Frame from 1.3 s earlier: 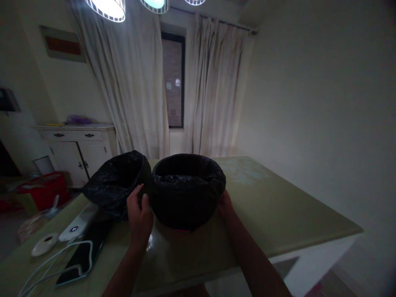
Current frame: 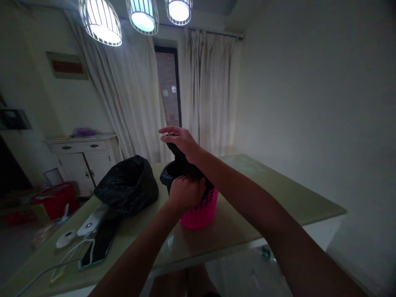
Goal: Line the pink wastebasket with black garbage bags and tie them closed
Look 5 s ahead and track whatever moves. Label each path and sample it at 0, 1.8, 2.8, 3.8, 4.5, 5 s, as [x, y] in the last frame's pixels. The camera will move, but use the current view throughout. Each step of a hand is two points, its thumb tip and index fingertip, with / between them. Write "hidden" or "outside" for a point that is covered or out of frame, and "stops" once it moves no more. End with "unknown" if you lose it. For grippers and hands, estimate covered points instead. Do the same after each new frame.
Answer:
pink plastic wastebasket: [199, 210] [183, 212] stops
black garbage bag: [184, 169] [178, 165] [192, 172] [185, 178] [190, 182] [189, 181]
right hand: [161, 138]/[161, 132] [185, 151]/[186, 138] [223, 133]/[224, 132] [176, 168]/[173, 164] [184, 164]/[183, 162] [183, 165]/[186, 163]

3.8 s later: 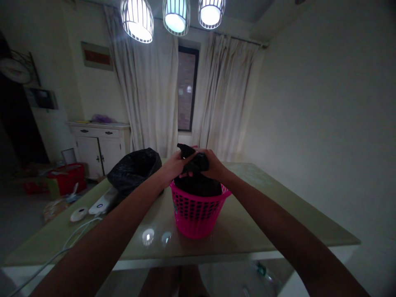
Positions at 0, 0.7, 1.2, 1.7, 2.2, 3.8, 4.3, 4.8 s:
pink plastic wastebasket: [197, 211] [197, 211] [197, 211] [197, 211] [197, 211] [197, 202] [206, 204] [197, 197]
black garbage bag: [198, 177] [201, 182] [200, 181] [201, 179] [200, 175] [198, 168] [200, 169] [270, 128]
left hand: [202, 153]/[200, 154] [192, 171]/[207, 156] [193, 168]/[202, 161] [197, 154]/[198, 159] [201, 150]/[198, 156] [207, 189]/[201, 191] [211, 203]/[208, 203] [170, 184]/[173, 179]
right hand: [191, 167]/[188, 162] [197, 164]/[196, 162] [197, 165]/[199, 163] [200, 168]/[197, 166] [197, 171]/[199, 154] [206, 159]/[204, 155] [207, 149]/[206, 150] [308, 119]/[308, 116]

